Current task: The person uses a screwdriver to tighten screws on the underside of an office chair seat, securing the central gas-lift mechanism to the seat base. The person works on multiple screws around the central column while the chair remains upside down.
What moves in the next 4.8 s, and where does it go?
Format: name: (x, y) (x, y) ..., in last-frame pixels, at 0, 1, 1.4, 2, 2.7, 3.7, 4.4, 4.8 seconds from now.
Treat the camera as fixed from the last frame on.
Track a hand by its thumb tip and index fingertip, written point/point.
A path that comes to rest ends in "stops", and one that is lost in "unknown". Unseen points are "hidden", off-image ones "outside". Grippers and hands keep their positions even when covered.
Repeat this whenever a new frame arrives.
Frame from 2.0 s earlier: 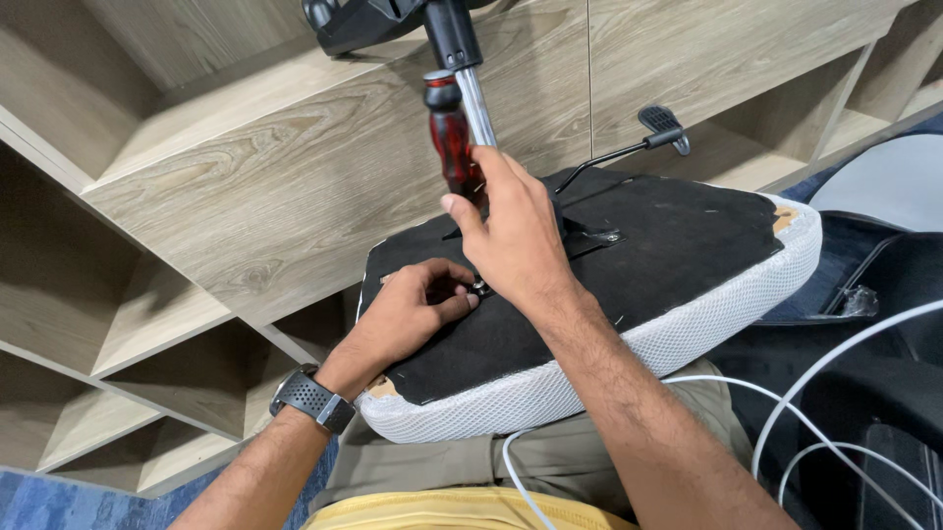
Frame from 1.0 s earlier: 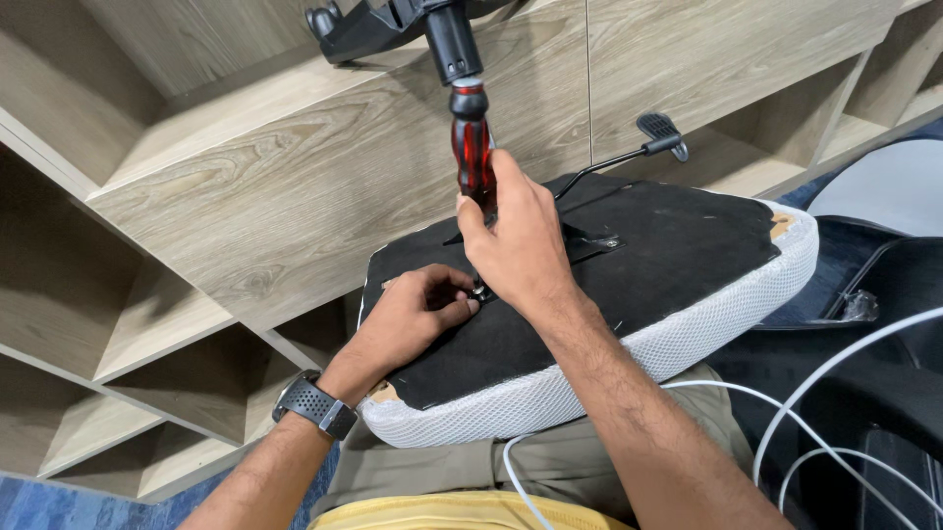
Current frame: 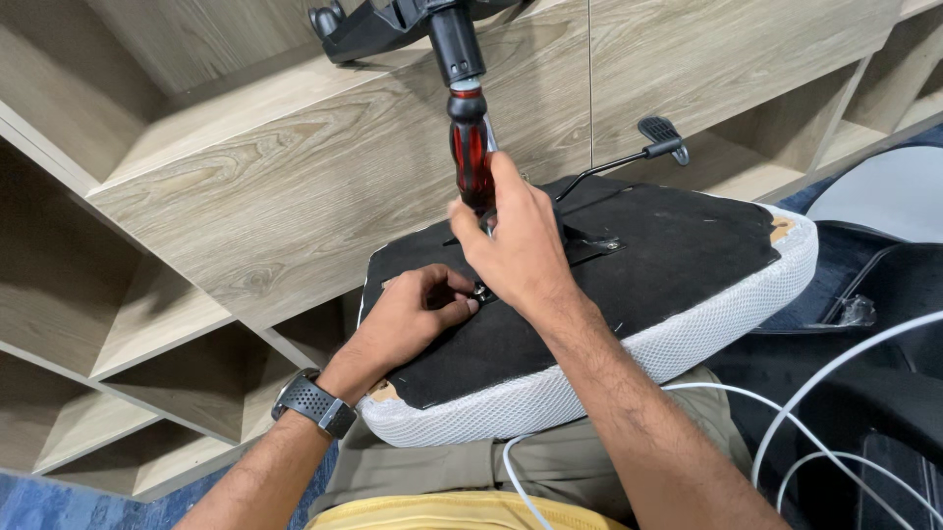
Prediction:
red and black screwdriver: (474, 177) (463, 168) (467, 166) (469, 167) (452, 169) (432, 157) (430, 163) (436, 165)
left hand: (472, 307)/(469, 296) (472, 305)/(469, 289) (472, 305)/(467, 289) (469, 305)/(467, 291) (470, 307)/(469, 289) (488, 287)/(460, 282) (481, 292)/(470, 271) (488, 290)/(464, 280)
right hand: (454, 205)/(469, 188) (449, 197)/(468, 163) (457, 192)/(467, 168) (445, 198)/(463, 176) (440, 203)/(455, 171) (413, 179)/(432, 146) (406, 167)/(442, 146) (434, 187)/(437, 147)

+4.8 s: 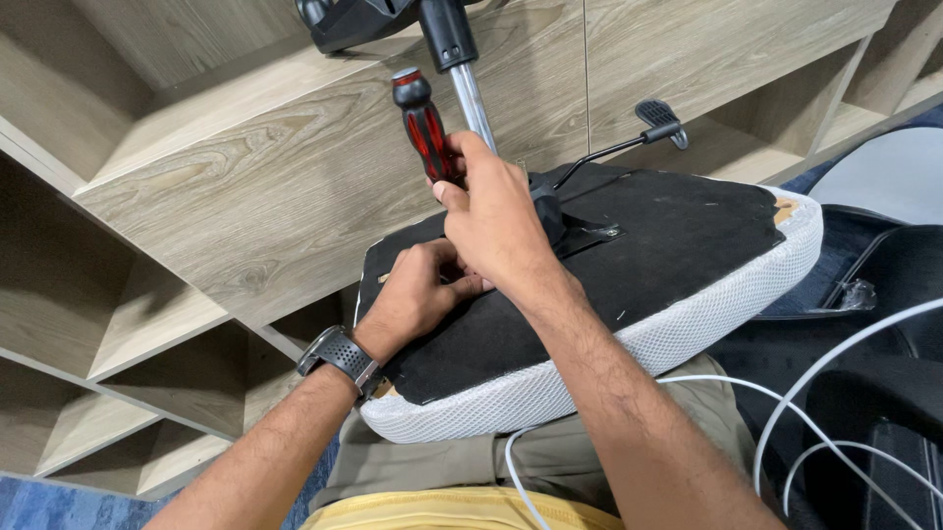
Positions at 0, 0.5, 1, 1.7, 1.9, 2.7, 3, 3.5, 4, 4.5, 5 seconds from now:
red and black screwdriver: (438, 160) (434, 171) (442, 170) (447, 168) (458, 164) (457, 162) (440, 164) (448, 165) (472, 158) (455, 173) (445, 170)
left hand: (492, 285)/(467, 276) (473, 284)/(469, 263) (478, 284)/(473, 266) (483, 283)/(461, 271) (485, 281)/(468, 268) (482, 281)/(462, 266) (482, 282)/(463, 271) (479, 285)/(468, 263) (155, 195)/(156, 186) (457, 268)/(451, 250) (485, 285)/(468, 278)
right hand: (435, 182)/(438, 142) (420, 195)/(442, 155) (430, 216)/(448, 191) (431, 197)/(458, 180) (431, 198)/(465, 181) (452, 209)/(458, 180) (440, 216)/(461, 187) (441, 197)/(462, 163) (451, 177)/(460, 175) (422, 201)/(470, 174) (434, 198)/(462, 174)

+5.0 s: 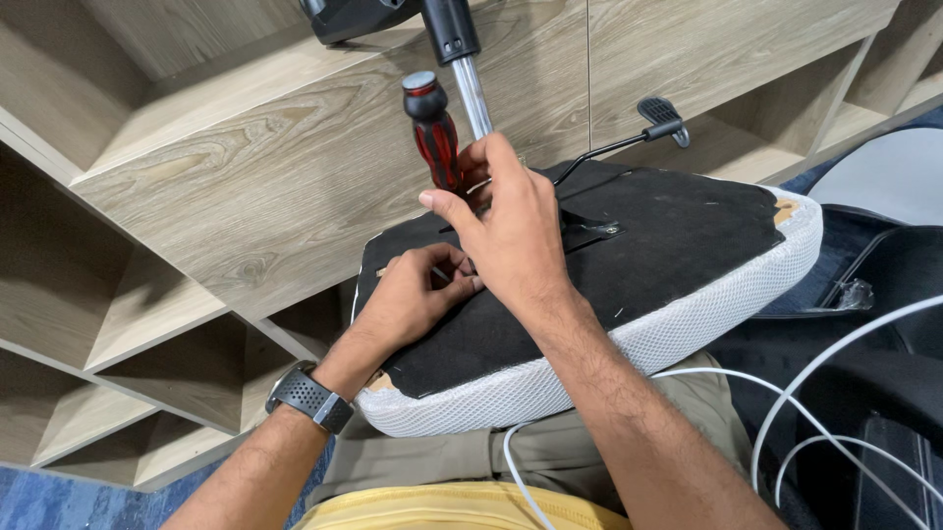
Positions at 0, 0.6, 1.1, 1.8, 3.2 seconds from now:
red and black screwdriver: (443, 166) (449, 163) (443, 165) (453, 163) (489, 163)
right hand: (432, 194)/(460, 171) (425, 202)/(456, 173) (420, 194)/(447, 159) (437, 194)/(453, 178) (465, 173)/(475, 139)

